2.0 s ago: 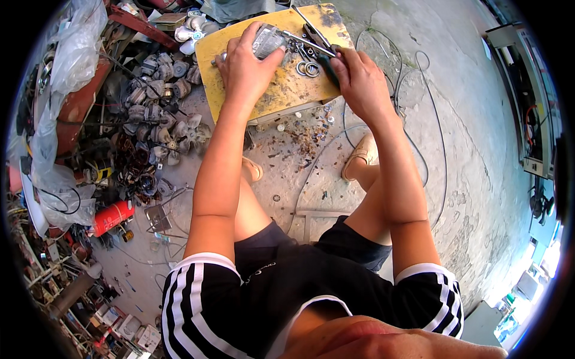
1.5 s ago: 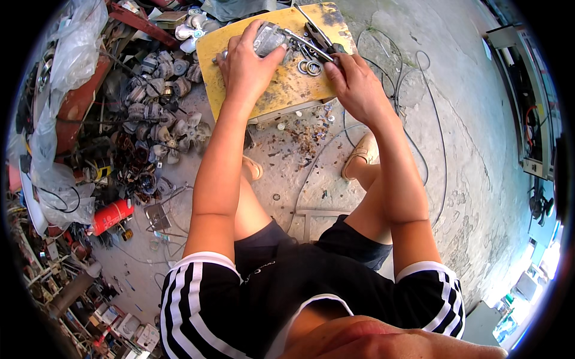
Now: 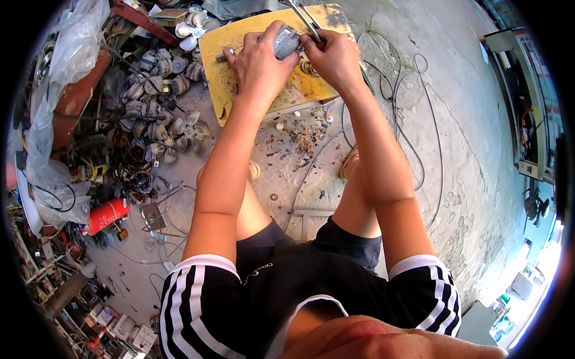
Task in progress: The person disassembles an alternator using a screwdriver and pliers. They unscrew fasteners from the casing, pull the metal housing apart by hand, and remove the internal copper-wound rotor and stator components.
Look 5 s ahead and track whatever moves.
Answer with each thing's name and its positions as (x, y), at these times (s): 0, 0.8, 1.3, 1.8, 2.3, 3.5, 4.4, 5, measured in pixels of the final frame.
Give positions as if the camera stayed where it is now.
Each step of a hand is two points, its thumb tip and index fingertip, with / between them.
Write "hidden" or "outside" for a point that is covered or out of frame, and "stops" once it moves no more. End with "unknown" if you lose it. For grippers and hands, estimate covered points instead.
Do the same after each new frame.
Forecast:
grey metal alternator: (284, 43) (286, 43) (287, 42) (287, 43) (280, 50) (278, 47) (259, 49) (268, 45)
red-handled socket screwdriver: (314, 32) (326, 29) (322, 33) (328, 33) (311, 43) (348, 44) (334, 46) (331, 58)
left hand: (295, 54)/(279, 22) (297, 54)/(278, 22) (298, 53)/(279, 25) (299, 53)/(277, 23) (278, 23)/(274, 18) (264, 32)/(246, 32) (278, 57)/(243, 40) (285, 53)/(258, 28)
right hand: (304, 44)/(307, 42) (309, 34)/(308, 33) (308, 37)/(312, 37) (312, 36)/(315, 37) (300, 49)/(302, 39) (330, 46)/(333, 47) (347, 55)/(340, 44) (350, 66)/(338, 62)

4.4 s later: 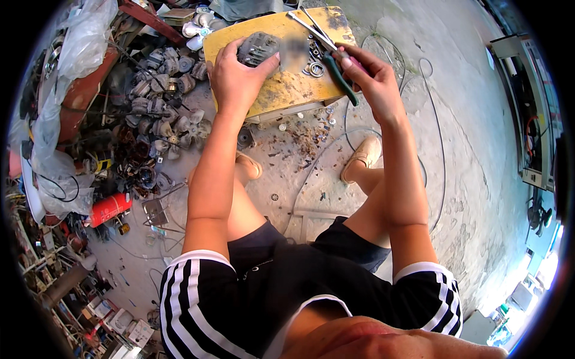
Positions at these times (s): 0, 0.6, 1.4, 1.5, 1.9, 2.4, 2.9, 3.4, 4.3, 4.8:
grey metal alternator: (259, 50) (268, 46) (273, 47) stops
red-handled socket screwdriver: (332, 47) (328, 59) stops
left hand: (277, 58)/(244, 41) (284, 54)/(258, 30) (288, 55)/(267, 30) stops
right hand: (344, 56)/(338, 45) (346, 67)/(336, 63) (336, 73)/(341, 71) (334, 72)/(341, 69) (339, 71)/(348, 68) (340, 74)/(347, 71) (339, 76)/(346, 64) stops

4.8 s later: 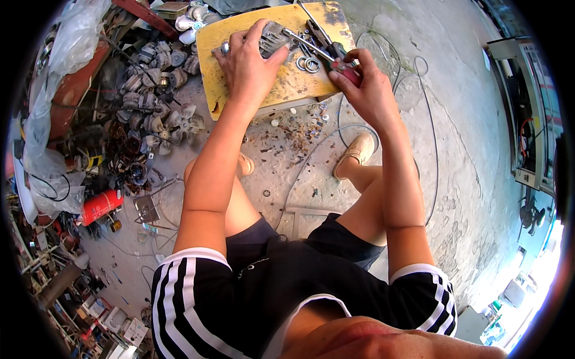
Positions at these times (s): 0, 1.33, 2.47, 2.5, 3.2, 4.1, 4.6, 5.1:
right hand: (337, 72)/(343, 63) (342, 71)/(349, 61) (339, 73)/(339, 69) (338, 73)/(339, 70) (342, 70)/(349, 61) (339, 73)/(346, 73) (337, 72)/(343, 75) (338, 73)/(343, 69)

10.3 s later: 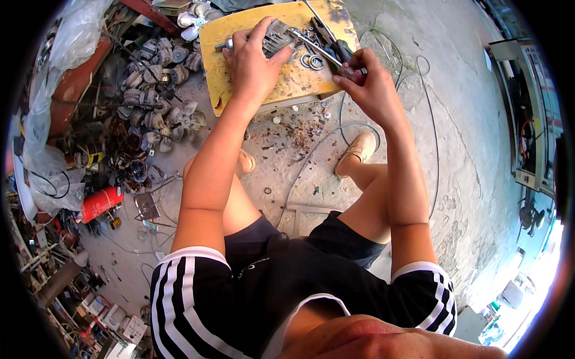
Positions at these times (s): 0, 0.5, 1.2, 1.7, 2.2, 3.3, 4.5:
red-handled socket screwdriver: (332, 59) (331, 60) (331, 63) (331, 64) (332, 64) (332, 65) (364, 52)
right hand: (338, 70)/(345, 60) (335, 71)/(344, 66) (339, 73)/(339, 78) (338, 74)/(339, 79) (336, 73)/(338, 80) (339, 71)/(339, 78) (353, 64)/(365, 61)

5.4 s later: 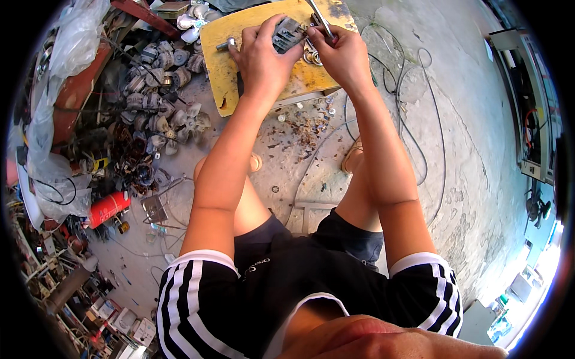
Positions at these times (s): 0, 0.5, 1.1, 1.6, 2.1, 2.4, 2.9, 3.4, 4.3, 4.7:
grey metal alternator: (286, 36) (286, 35) (285, 36) (284, 44) (292, 53) (292, 52) (290, 57) (289, 55) (270, 35) (275, 37)
red-handled socket screwdriver: (325, 25) (327, 23) (332, 27) (330, 28) (328, 19) (328, 16) (355, 16) (377, 28) (347, 40) (341, 31)
left hand: (301, 47)/(282, 19) (302, 47)/(282, 19) (300, 48)/(280, 18) (299, 58)/(279, 6) (294, 71)/(290, 12) (291, 70)/(291, 14) (273, 82)/(260, 22) (275, 78)/(269, 38) (285, 45)/(256, 20) (287, 51)/(262, 22)
right hand: (307, 37)/(314, 35) (306, 36)/(310, 30) (309, 36)/(314, 34) (306, 38)/(310, 33) (300, 27)/(307, 30) (298, 28)/(307, 28) (336, 20)/(336, 24) (377, 30)/(374, 37) (372, 49)/(358, 42) (316, 38)/(321, 32)

